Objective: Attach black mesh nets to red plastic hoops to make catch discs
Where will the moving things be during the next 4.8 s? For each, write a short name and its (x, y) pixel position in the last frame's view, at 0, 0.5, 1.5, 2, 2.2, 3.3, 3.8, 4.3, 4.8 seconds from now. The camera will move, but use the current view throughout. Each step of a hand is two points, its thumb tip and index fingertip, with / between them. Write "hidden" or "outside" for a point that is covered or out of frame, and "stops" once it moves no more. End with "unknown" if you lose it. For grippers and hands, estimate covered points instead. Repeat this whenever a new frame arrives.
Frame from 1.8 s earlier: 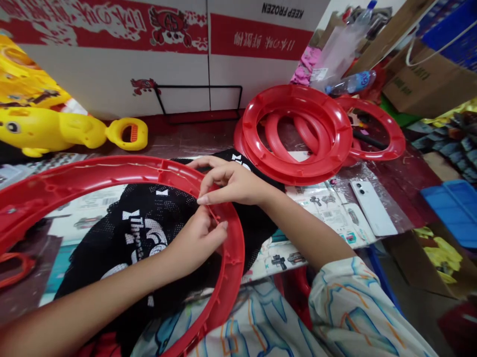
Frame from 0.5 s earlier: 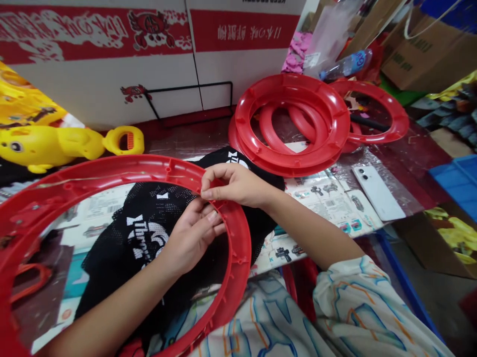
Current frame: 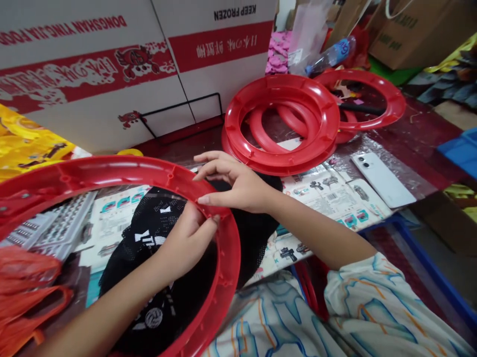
red plastic hoop: (101, 268) (129, 268) (139, 255) (136, 263) (139, 260) (165, 267) (188, 223) (183, 252) (126, 279)
thin LED light wire: hidden hidden (182, 140) (166, 155) (159, 161) (245, 187) (253, 197) (262, 209) (272, 222)
left hand: (219, 210)/(215, 204) (228, 230)/(230, 232) (229, 224)/(227, 218) (226, 223)/(223, 221) (229, 226)/(229, 222) (232, 215)/(231, 211) (232, 218)/(224, 206) (230, 219)/(225, 214) (231, 224)/(232, 217)
right hand: (199, 203)/(194, 184) (209, 219)/(207, 222) (211, 213)/(212, 209) (206, 208)/(206, 204) (203, 203)/(205, 203) (214, 203)/(217, 200) unknown

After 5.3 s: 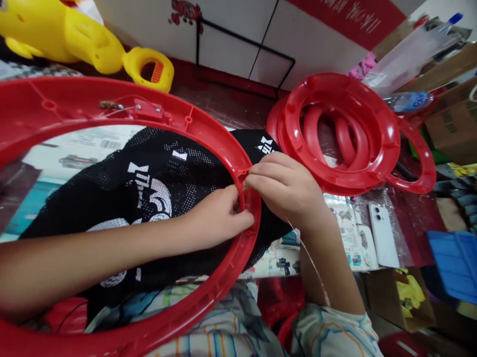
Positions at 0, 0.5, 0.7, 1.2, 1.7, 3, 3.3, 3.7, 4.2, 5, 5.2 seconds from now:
red plastic hoop: (112, 218) (128, 197) (131, 196) (139, 193) (135, 191) (119, 212) (119, 216) (105, 216) (94, 234) (161, 226) (148, 209)
thin LED light wire: (304, 248) (318, 234) (318, 222) (313, 220) (273, 207) (277, 162) (276, 157) (275, 150) (273, 139) hidden hidden
left hand: (250, 214)/(248, 208) (247, 212)/(246, 212) (248, 212)/(247, 211) (248, 212)/(248, 211) (249, 212)/(249, 212) (250, 216)/(247, 214) (265, 219)/(261, 212) (262, 196)/(257, 189) (249, 223)/(254, 216) (244, 255)/(261, 228) (255, 204)/(255, 197)
right hand: (251, 181)/(242, 189) (233, 169)/(245, 189) (232, 169)/(245, 188) (219, 179)/(255, 185) (253, 187)/(249, 187) (240, 175)/(240, 177) (243, 184)/(248, 180) (249, 179)/(252, 170) (248, 198)/(248, 197) (273, 193)/(275, 181) (275, 191)/(276, 180)

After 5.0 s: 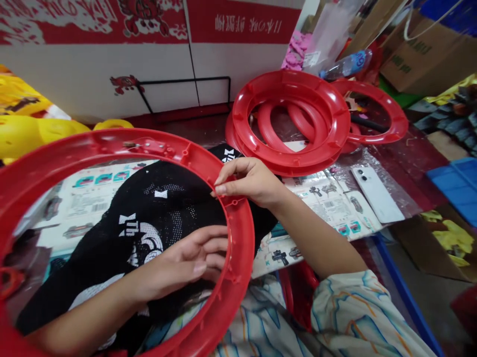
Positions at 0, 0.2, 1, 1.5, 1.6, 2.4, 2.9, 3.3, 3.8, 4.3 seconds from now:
red plastic hoop: (119, 253) (95, 243) (107, 253) (110, 251) (109, 251) (112, 253) (115, 257) (113, 258) (113, 259) (113, 255)
left hand: (211, 254)/(231, 227) (200, 210)/(212, 202) (227, 228)/(228, 224) (227, 237)/(228, 228) (227, 237)/(229, 227) (225, 234)/(227, 233) (235, 230)/(231, 220) (226, 217)/(225, 215) (229, 233)/(229, 229) (227, 230)/(227, 219)
right hand: (212, 195)/(218, 185) (204, 194)/(214, 185) (204, 213)/(206, 214) (202, 216)/(207, 211) (201, 216)/(208, 211) (205, 208)/(205, 211) (207, 202)/(208, 208) (206, 201)/(204, 200) (206, 203)/(203, 206) (215, 202)/(213, 206)

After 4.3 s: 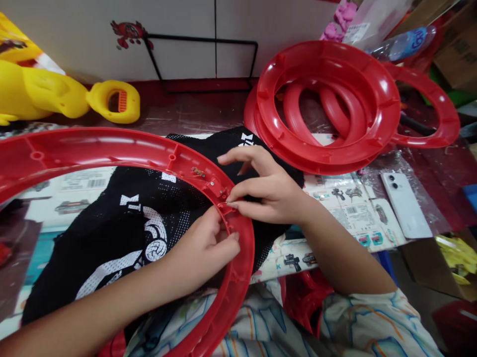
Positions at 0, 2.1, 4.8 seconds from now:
red plastic hoop: (108, 253) hidden (187, 256)
black mesh net with white logo: (130, 248) hidden (174, 246)
right hand: (233, 200)/(229, 204) (122, 189)/(126, 182) unknown

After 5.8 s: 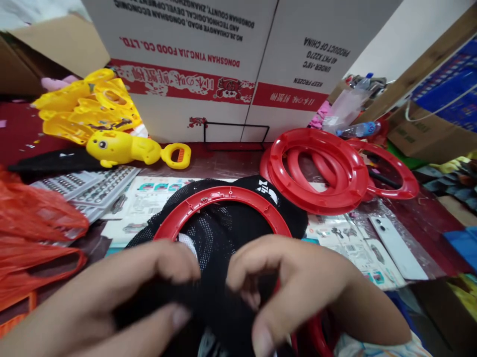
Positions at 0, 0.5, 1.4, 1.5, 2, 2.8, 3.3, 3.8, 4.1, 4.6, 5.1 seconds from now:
red plastic hoop: (222, 266) (216, 269) (215, 266) (215, 265) (217, 265) (218, 265) (217, 270) (220, 278) (217, 276) (217, 276) (213, 276)
black mesh net with white logo: (209, 312) (211, 250) (211, 249) (212, 249) (215, 250) (216, 249) (219, 256) (220, 259) (220, 256) (218, 258) (216, 255)
left hand: (181, 285)/(182, 279) (197, 205)/(193, 211) (189, 195)/(188, 204) (190, 196)/(189, 204) (191, 197)/(190, 204) (193, 196)/(188, 205) (203, 193)/(205, 190) (207, 201)/(205, 209) (204, 201)/(203, 209) (203, 203)/(201, 209) (204, 209)/(215, 201)
right hand: outside/(232, 320) (206, 197)/(201, 200) (206, 202)/(198, 203) (206, 203)/(199, 204) (208, 204)/(201, 203) (208, 204)/(203, 202) (215, 199)/(215, 202) (215, 200)/(214, 206) (214, 200)/(214, 206) (216, 202)/(217, 204) (227, 195)/(228, 203)

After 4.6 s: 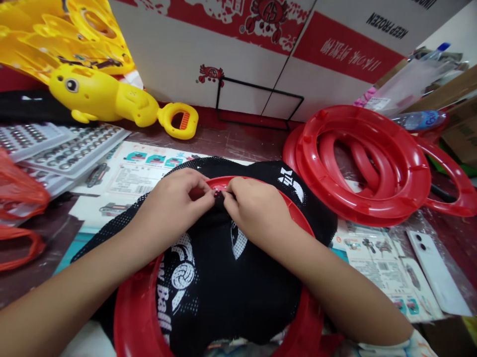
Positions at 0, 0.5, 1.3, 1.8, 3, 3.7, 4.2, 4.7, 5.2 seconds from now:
red plastic hoop: (219, 283) (214, 282) (215, 287) (216, 294) (221, 293) (223, 295) (228, 290) (227, 289) (224, 288)
black mesh net with white logo: (226, 270) (224, 267) (225, 273) (226, 280) (229, 274) stops
left hand: (211, 192)/(208, 200) (213, 201)/(228, 191) (211, 204)/(227, 193) (212, 205)/(225, 196) (248, 192)/(238, 200) (247, 193)/(246, 189) (238, 199)/(250, 203) stops
right hand: (228, 192)/(229, 195) (245, 186)/(245, 197) (244, 189)/(246, 197) (244, 200)/(246, 200) (259, 203)/(249, 201) (271, 207)/(259, 202) (280, 204)/(273, 198) (277, 202)/(271, 198) (276, 202)/(275, 196)

